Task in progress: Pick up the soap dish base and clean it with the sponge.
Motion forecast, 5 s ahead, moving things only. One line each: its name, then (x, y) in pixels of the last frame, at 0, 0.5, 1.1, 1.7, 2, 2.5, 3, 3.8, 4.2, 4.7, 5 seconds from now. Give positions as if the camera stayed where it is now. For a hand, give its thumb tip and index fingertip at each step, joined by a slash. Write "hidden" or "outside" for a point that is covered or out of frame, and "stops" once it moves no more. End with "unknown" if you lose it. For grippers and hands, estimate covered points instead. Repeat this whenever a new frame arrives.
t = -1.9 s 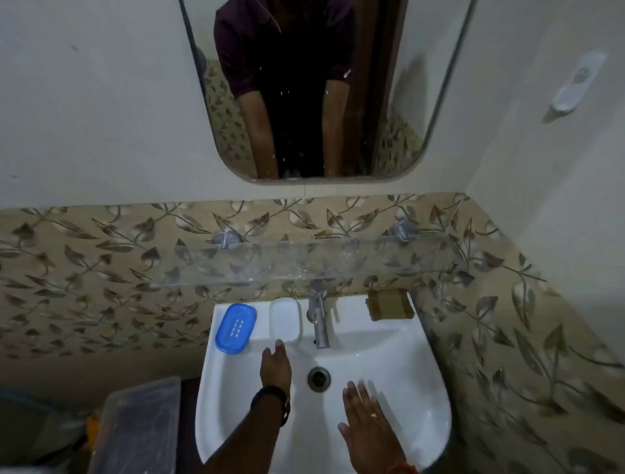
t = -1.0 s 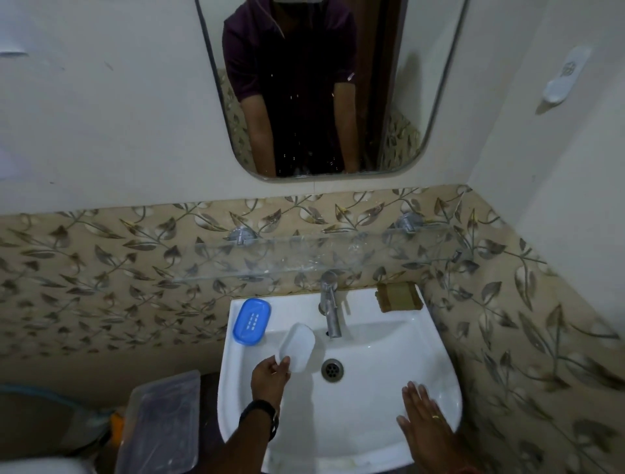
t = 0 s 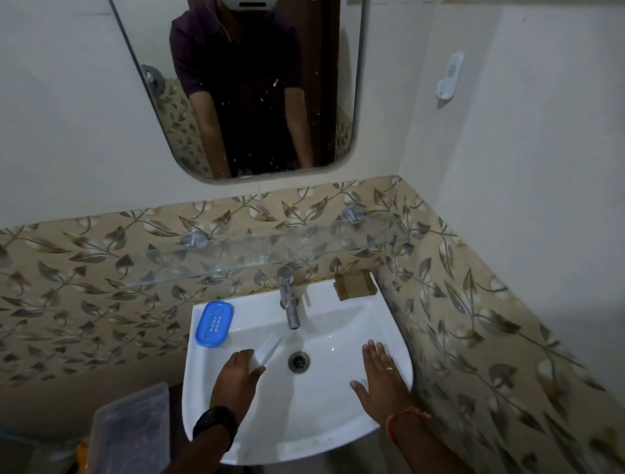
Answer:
white soap dish base: (267, 351) (272, 362) (268, 357) (284, 377) (284, 382) (283, 363) (285, 358) (285, 347) (288, 346) (292, 351) (291, 351)
olive-brown sponge pad: (354, 284) (354, 284) (344, 300) (303, 352) (293, 368) (298, 366) (302, 360) (294, 358) (298, 355) (299, 369) (306, 358)
left hand: (262, 367)/(253, 353) (274, 379)/(260, 371) (256, 367)/(255, 368) (278, 369)/(279, 368) (279, 371)/(284, 365) (285, 357)/(292, 348) (288, 353)/(295, 343) (281, 351)/(285, 336) (285, 353)/(287, 338) (282, 357)/(281, 343) (279, 355)/(279, 341)
right hand: (353, 375)/(369, 344) (357, 302)/(354, 279) (352, 299)/(348, 301) (299, 359)/(295, 341) (288, 372)/(289, 369) (291, 371)/(288, 371) (291, 371)/(291, 366) (293, 368)/(284, 366) (296, 364)/(288, 362) (307, 369)/(297, 373) (313, 359)/(307, 344)

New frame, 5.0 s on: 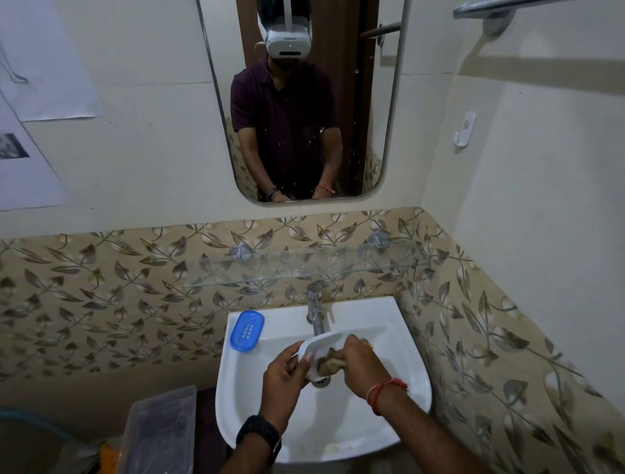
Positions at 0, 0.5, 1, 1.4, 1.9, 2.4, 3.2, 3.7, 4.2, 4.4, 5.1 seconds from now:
white soap dish base: (320, 351) (319, 349) (319, 350) (317, 353) (315, 346) (317, 343) (313, 354) (308, 355) (307, 359) (323, 344) (306, 360)
olive-brown sponge pad: (332, 363) (329, 363) (323, 368) (330, 347) (326, 345) (322, 352) (346, 346) (328, 338) (323, 336) (286, 363) (324, 343)
left hand: (310, 353)/(310, 342) (308, 351)/(306, 341) (307, 351)/(306, 343) (305, 348)/(305, 340) (310, 348)/(311, 341) (310, 349)/(311, 342) (302, 363)/(301, 349) (292, 357)/(296, 347) (290, 361)/(294, 352) (290, 368)/(298, 355) (288, 367)/(293, 352)
right hand: (338, 363)/(333, 350) (336, 356)/(332, 348) (334, 367)/(329, 363) (339, 354)/(333, 346) (324, 347)/(320, 342) (314, 356)/(318, 365) (343, 345)/(345, 349) (336, 343)/(316, 337) (337, 344)/(319, 333) (305, 364)/(284, 342) (338, 356)/(319, 342)

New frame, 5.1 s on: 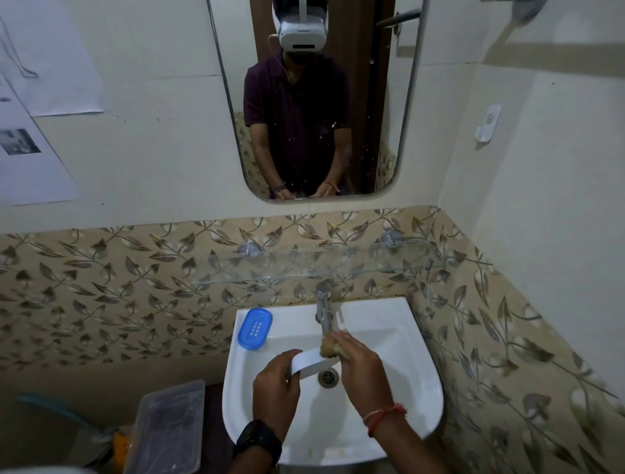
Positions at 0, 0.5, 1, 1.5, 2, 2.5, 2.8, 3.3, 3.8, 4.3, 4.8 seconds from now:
white soap dish base: (313, 363) (313, 364) (315, 366) (314, 360) (308, 358) (307, 352) (310, 345) (309, 344) (305, 342) (297, 331) (293, 323)
olive-brown sponge pad: (332, 346) (327, 350) (340, 348) (346, 343) (340, 338) (342, 338) (339, 334) (339, 327) (334, 327) (330, 321) (329, 322)
left hand: (294, 369)/(300, 355) (296, 373)/(302, 357) (296, 368)/(300, 359) (298, 362)/(301, 361) (294, 359)/(295, 353) (295, 352)/(291, 343) (317, 352)/(306, 336) (313, 344)/(309, 335) (316, 342)/(308, 331) (318, 334)/(309, 324) (318, 326)/(311, 315)
right hand: (346, 360)/(326, 345) (344, 361)/(324, 346) (349, 357)/(328, 344) (347, 344)/(338, 329) (340, 347)/(329, 333) (339, 344)/(334, 327) (337, 341)/(334, 318) (337, 333)/(333, 314) (332, 335)/(330, 313) (330, 333)/(328, 309) (332, 333)/(330, 307)

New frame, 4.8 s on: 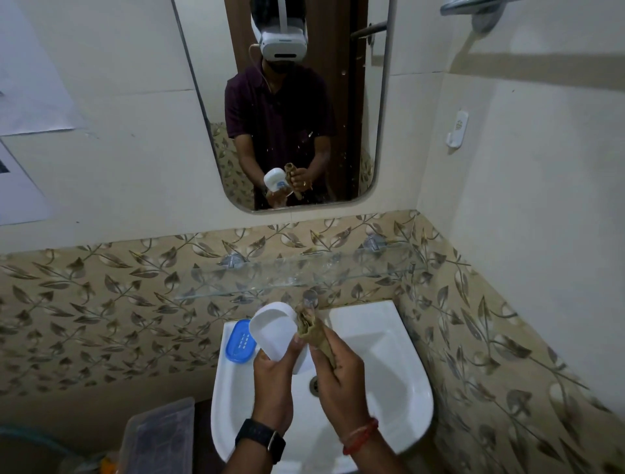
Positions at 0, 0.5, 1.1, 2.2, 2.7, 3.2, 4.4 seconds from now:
white soap dish base: (277, 334) (287, 337) (286, 340) (304, 352) (307, 330) (307, 325) (296, 344)
olive-brown sponge pad: (312, 331) (313, 332) (320, 345) (313, 321) (297, 360) (301, 356) (304, 336)
left hand: (302, 336)/(296, 325) (313, 347)/(302, 329) (279, 338)/(262, 329) (321, 356)/(329, 362) (291, 331)/(324, 339) (290, 331)/(323, 335) (279, 338)/(307, 332)
right hand: (316, 342)/(312, 317) (325, 344)/(319, 318) (320, 359)/(320, 329) (319, 333)/(320, 303) (305, 380)/(301, 342) (311, 375)/(309, 336) (317, 351)/(312, 320)

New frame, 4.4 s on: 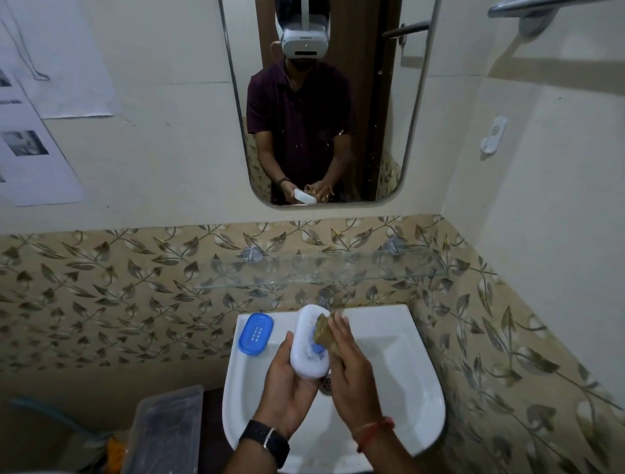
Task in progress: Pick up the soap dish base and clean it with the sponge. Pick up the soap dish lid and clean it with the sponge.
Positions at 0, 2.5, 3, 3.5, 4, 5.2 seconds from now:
white soap dish base: (311, 341) (294, 322) stops
blue perforated soap dish lid: (256, 333) (256, 333) (273, 333) (295, 332) (325, 331) (321, 332)
olive-brown sponge pad: (324, 333) hidden hidden hidden (337, 323) (328, 343)

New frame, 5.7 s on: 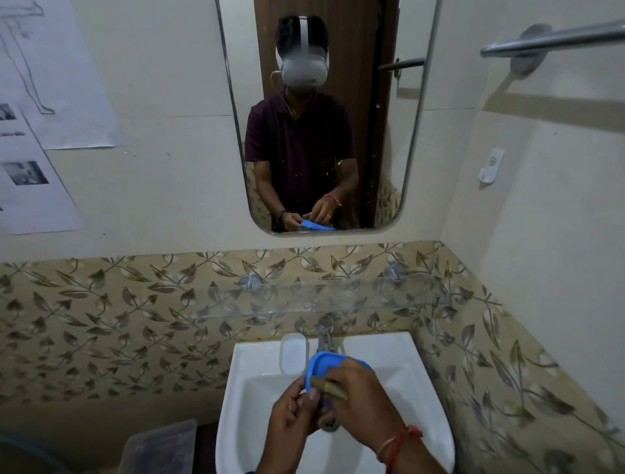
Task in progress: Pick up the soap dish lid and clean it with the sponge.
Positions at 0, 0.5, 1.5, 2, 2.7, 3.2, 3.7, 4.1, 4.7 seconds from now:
blue perforated soap dish lid: (328, 370) (329, 376) (336, 364) (340, 372) (328, 372) (328, 373) (319, 372) (309, 364) (322, 365)
olive-brown sponge pad: (328, 389) (352, 371) (361, 374) (363, 371) (335, 383) (356, 365) (347, 373) (331, 376) (339, 349)
left hand: (316, 390)/(317, 375) (320, 390)/(316, 372) (322, 388)/(320, 371) (327, 398)/(324, 381) (315, 394)/(314, 379) (316, 398)/(314, 379) (303, 392)/(298, 369) (294, 387)/(287, 361) (314, 386)/(307, 360)
right hand: (324, 387)/(319, 388) (353, 366)/(343, 363) (355, 369)/(353, 383) (361, 365)/(365, 377) (328, 378)/(332, 388) (350, 356)/(351, 361) (346, 372)/(338, 377) (329, 373)/(321, 377) (339, 349)/(332, 348)

